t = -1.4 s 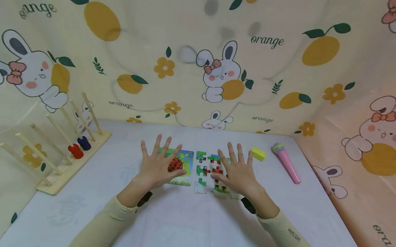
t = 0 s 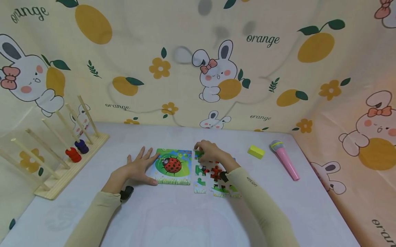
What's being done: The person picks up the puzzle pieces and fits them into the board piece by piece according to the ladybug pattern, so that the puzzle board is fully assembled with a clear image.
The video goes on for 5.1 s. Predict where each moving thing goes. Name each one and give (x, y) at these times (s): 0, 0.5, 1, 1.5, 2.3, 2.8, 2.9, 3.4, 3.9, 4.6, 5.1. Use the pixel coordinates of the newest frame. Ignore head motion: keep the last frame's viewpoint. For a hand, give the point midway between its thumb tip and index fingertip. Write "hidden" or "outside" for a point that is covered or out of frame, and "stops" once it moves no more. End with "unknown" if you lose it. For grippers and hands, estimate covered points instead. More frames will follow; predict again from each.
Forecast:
green and blue corner puzzle piece: (199, 155) (198, 154) (181, 152) (166, 153) (162, 153) stops
right hand: (200, 155) (199, 154) (183, 151) (172, 150) (168, 154) (167, 155) (167, 155) (167, 153) (168, 167) (168, 169) unknown

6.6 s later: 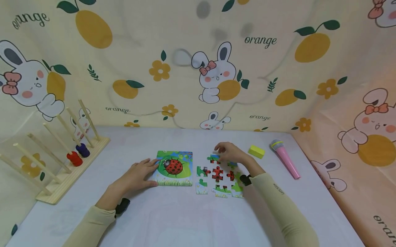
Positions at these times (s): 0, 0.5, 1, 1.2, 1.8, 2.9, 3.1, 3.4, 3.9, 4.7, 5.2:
blue and green edge puzzle piece: (214, 158) (214, 158) (214, 158) (214, 158) (215, 158) (214, 157) (214, 157) (214, 157) (201, 153) (171, 155) (170, 155)
right hand: (219, 155) (218, 156) (218, 157) (218, 157) (218, 159) (217, 157) (217, 157) (217, 157) (204, 152) (178, 155) (176, 155)

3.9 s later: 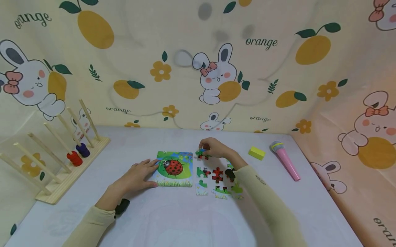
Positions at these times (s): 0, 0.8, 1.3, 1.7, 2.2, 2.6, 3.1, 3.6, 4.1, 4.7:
blue and green edge puzzle piece: (202, 154) (171, 155) (171, 156) (171, 156) (172, 156) stops
right hand: (204, 153) (178, 155) (176, 155) (175, 156) (175, 156) (175, 156) (175, 156) (176, 157) (175, 153) (167, 173)

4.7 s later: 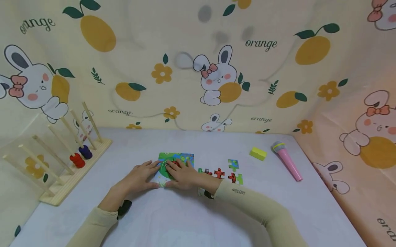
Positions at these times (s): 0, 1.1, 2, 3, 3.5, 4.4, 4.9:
blue corner puzzle piece: (233, 164) (233, 164) (233, 164) (233, 163) (234, 162) (204, 155) (183, 158)
right hand: (169, 174) (200, 163) (236, 163) (237, 164) (236, 163) (207, 154) (187, 157)

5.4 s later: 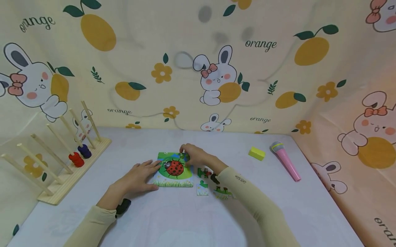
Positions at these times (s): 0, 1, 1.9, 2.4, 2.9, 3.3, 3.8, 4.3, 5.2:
right hand: (186, 159) (187, 160) (186, 160) (186, 160) (191, 169) unknown

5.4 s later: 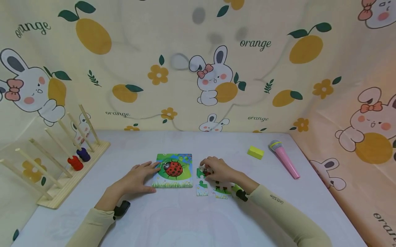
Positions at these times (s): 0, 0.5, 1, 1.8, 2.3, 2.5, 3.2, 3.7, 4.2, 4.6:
ladybug head puzzle piece: (202, 173) (202, 173) (201, 172) (202, 173) (202, 172) (202, 172) (201, 173) (178, 166) (163, 168) (162, 168)
right hand: (206, 172) (206, 171) (206, 172) (206, 173) (206, 173) (206, 173) (205, 170) (183, 165) (167, 168) (165, 169)

